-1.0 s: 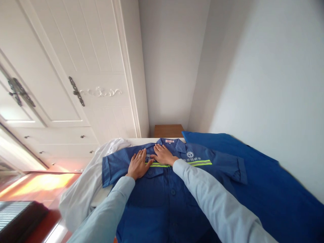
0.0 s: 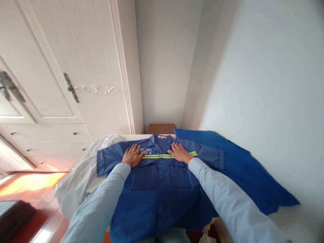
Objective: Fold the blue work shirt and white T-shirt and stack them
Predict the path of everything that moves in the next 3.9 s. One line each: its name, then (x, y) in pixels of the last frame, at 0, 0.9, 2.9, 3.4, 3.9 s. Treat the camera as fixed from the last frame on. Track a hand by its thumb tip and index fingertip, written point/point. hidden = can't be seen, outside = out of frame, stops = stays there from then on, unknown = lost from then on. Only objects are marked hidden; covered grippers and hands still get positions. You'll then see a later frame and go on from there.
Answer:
blue work shirt with reflective stripe: (162, 182) (161, 181) hidden (159, 201) (159, 201)
left hand: (145, 152)/(139, 146) (143, 154)/(137, 147) (141, 173)/(138, 163) (115, 190)/(121, 183) outside
right hand: (166, 151)/(169, 144) (194, 143)/(193, 144) unknown

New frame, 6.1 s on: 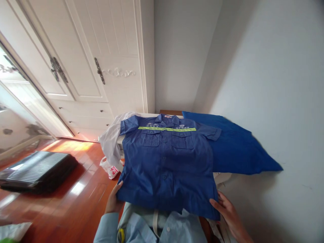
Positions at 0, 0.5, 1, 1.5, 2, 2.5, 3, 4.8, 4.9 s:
blue work shirt with reflective stripe: (166, 159) (165, 161) (164, 159) (164, 159) (165, 154) stops
right hand: (211, 198)/(208, 188) (249, 213)/(249, 211) (209, 196)/(209, 203) (218, 136)/(220, 134) (210, 131)/(214, 130) (215, 126)/(217, 125) (206, 117)/(208, 118) (183, 133)/(184, 128) (183, 133)/(184, 128)

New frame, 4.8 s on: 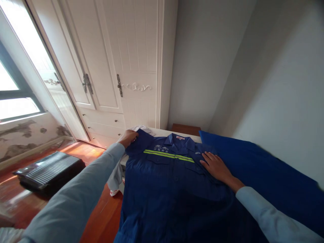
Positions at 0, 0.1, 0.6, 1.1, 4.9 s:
left hand: (140, 136)/(138, 137) (149, 137)/(146, 136) (161, 154)/(159, 145) (163, 150)/(161, 149) unknown
right hand: (201, 162)/(202, 155) (201, 162)/(202, 155) (201, 162)/(202, 155) (201, 160)/(202, 154) outside

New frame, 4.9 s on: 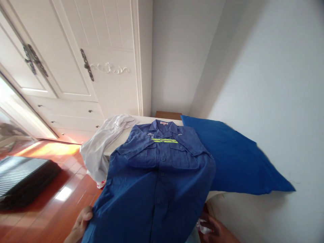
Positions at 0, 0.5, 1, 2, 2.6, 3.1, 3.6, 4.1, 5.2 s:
blue work shirt with reflective stripe: hidden hidden (165, 141) (166, 139) (161, 140) (160, 136) (160, 139) (161, 136) (161, 136)

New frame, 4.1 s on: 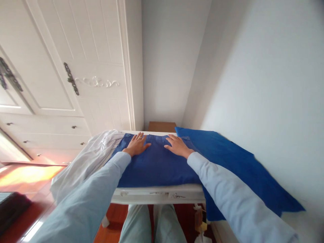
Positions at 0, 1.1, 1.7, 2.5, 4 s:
left hand: (149, 144)/(145, 136) (154, 144)/(150, 140) (140, 151)/(139, 143) (149, 192)/(150, 169) unknown
right hand: (167, 145)/(167, 139) (173, 147)/(172, 142) (169, 151)/(169, 144) (163, 192)/(160, 170) (191, 189)/(184, 191)

